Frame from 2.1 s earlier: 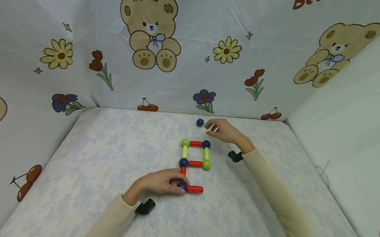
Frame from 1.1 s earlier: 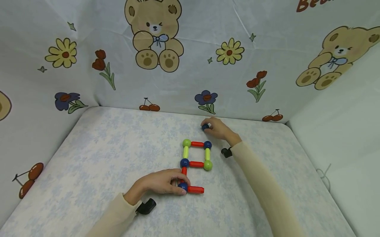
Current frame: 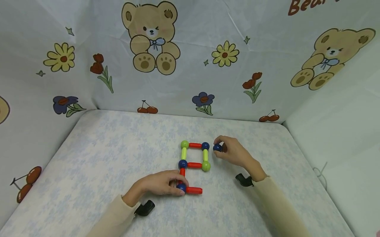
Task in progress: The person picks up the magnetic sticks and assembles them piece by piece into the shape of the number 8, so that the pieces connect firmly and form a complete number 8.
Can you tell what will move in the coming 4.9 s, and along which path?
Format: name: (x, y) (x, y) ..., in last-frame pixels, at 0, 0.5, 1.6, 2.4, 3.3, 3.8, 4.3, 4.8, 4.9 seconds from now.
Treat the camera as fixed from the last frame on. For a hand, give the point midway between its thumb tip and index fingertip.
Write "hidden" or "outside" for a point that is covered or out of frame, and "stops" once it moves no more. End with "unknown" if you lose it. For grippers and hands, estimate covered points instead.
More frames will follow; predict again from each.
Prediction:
blue magnetic ball: (217, 148) (216, 166) (208, 190) stops
right hand: (217, 150) (215, 168) (206, 194) (212, 191) (250, 165) (255, 165) (254, 166) (250, 166) (249, 166)

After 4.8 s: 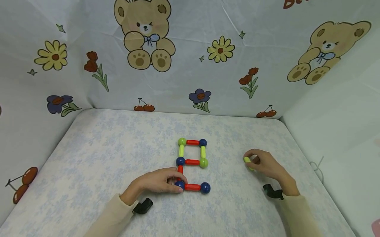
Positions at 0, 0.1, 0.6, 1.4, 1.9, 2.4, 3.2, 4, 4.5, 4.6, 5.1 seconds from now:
lime green magnetic stick: (249, 163) (247, 163) (236, 163) (208, 170) (206, 174) stops
right hand: (248, 162) (246, 162) (235, 163) (208, 168) (206, 171) (207, 173) (209, 170) (209, 169) (208, 168) (207, 169) (203, 180)

